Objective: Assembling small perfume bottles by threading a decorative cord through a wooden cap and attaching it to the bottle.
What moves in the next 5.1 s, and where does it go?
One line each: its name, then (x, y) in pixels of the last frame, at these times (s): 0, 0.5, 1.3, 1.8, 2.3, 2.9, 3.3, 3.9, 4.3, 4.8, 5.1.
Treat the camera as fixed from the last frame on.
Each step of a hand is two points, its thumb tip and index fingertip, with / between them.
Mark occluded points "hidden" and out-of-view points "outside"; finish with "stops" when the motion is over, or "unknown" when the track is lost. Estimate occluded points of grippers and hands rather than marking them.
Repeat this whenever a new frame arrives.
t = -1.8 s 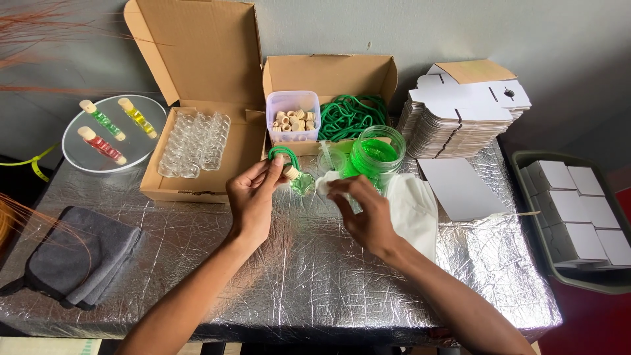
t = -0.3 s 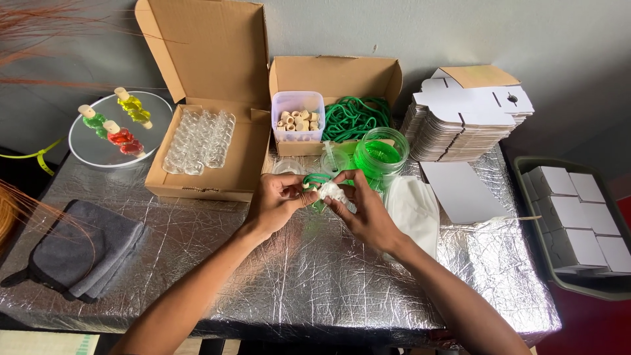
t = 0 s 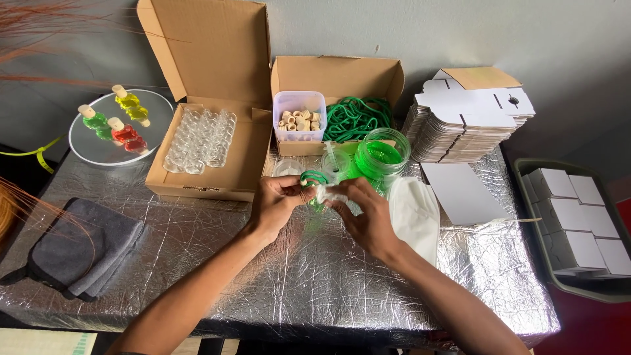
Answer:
small crumpled white tissue: (328, 194) (319, 206) (336, 212) (331, 205) (342, 202) (337, 186) (330, 184) (334, 189) (340, 189) hidden hidden
left hand: (321, 187)/(319, 179) (323, 195)/(318, 182) (316, 187)/(316, 179) (320, 186)/(326, 179) (324, 189)/(331, 179) (309, 192)/(319, 180) (311, 185)/(314, 176) (313, 193)/(319, 180) (312, 191)/(318, 175) (314, 200)/(322, 187) (309, 192)/(316, 175)
right hand: (329, 201)/(327, 192) (324, 207)/(322, 200) (340, 198)/(333, 196) (338, 199)/(320, 196) (333, 207)/(320, 207) (334, 194)/(326, 191) (337, 198)/(329, 182) (335, 196)/(325, 193) (342, 193)/(337, 189) (330, 206)/(325, 207) (329, 208)/(322, 212)

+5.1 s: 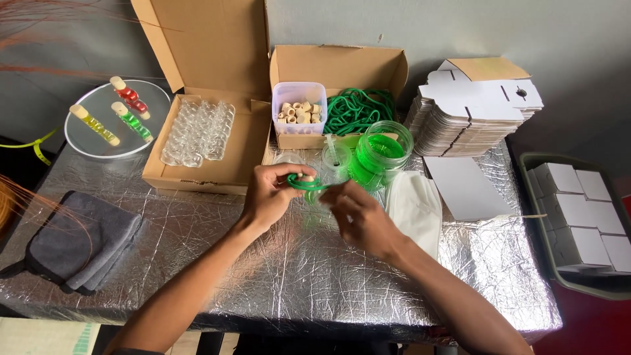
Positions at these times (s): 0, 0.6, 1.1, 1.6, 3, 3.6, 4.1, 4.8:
small green perfume bottle with wooden cap and green cord: (311, 191) (303, 185) (298, 191) (319, 215) (335, 193) (324, 205) (332, 190) (331, 190)
left hand: (307, 187)/(314, 170) (306, 180)/(313, 172) (309, 189)/(301, 188) (327, 205)/(323, 217) (340, 203)/(329, 181) (318, 181)/(313, 154) (321, 191)/(328, 180) (328, 204)/(322, 172)
right hand: (327, 204)/(320, 208) (368, 214)/(365, 215) (379, 200)/(407, 206) (330, 230)/(325, 190) (337, 195)/(339, 179) (328, 208)/(317, 198) (334, 196)/(326, 165) (339, 197)/(331, 178)

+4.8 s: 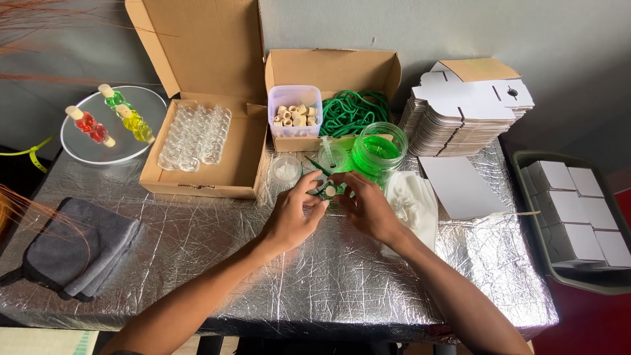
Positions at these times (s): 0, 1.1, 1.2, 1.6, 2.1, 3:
left hand: (325, 205)/(319, 173) (314, 204)/(329, 184) (316, 204)/(329, 181) (316, 202)/(329, 186) (320, 205)/(333, 189) (321, 198)/(330, 178)
right hand: (336, 198)/(328, 179) (342, 202)/(333, 176) (341, 199)/(335, 180) (342, 201)/(330, 191) (424, 143)/(420, 134) (473, 121)/(501, 103)

